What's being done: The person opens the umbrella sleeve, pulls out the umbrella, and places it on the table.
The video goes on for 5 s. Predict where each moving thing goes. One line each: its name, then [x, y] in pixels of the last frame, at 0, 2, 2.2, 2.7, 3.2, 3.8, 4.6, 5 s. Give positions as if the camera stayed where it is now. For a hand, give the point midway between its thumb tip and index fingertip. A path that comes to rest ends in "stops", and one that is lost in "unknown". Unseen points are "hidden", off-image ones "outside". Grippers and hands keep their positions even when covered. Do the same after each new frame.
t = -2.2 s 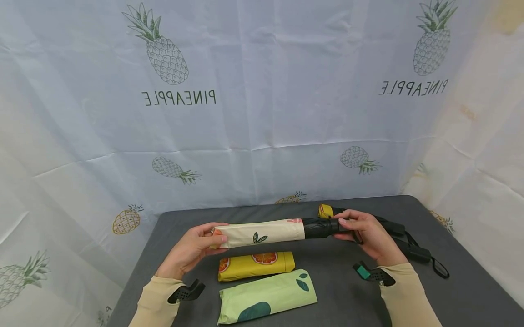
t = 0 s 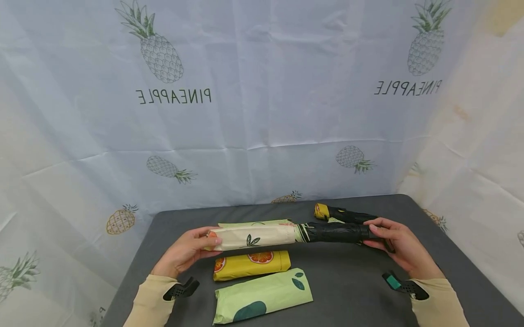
cream peach-print umbrella sleeve: [252, 236] [249, 247] stops
black folded umbrella with pale green tip: [323, 233] [363, 254] stops
black folded umbrella with green striped tip: hidden [299, 230] [299, 230] [297, 230] [297, 219] [304, 226] [308, 234] [309, 234]
right hand: [370, 228] [372, 228] [325, 224] [294, 232] [295, 224] [299, 228] [304, 231] [305, 230]

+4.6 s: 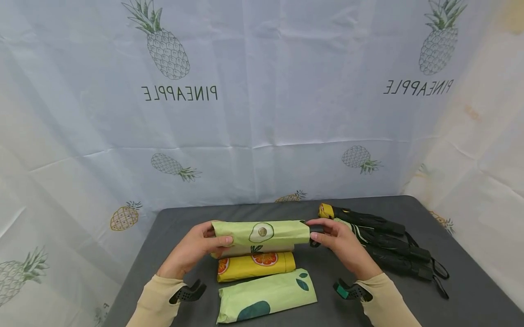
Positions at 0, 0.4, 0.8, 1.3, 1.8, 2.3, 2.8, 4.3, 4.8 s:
left hand: [229, 238] [229, 238] [228, 237] [227, 236] [226, 235] [226, 235] [224, 233] [222, 230] [223, 227]
right hand: [310, 231] [311, 231] [313, 230] [316, 229] [320, 226] [324, 224] [328, 222] [340, 219] [344, 218]

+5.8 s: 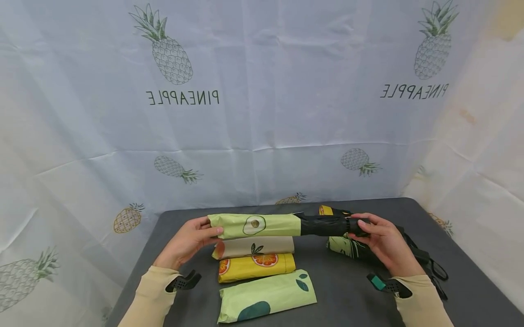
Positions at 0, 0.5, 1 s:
black folded umbrella with green striped tip: [315, 225] [338, 229] hidden
right hand: [357, 220] [384, 228] unknown

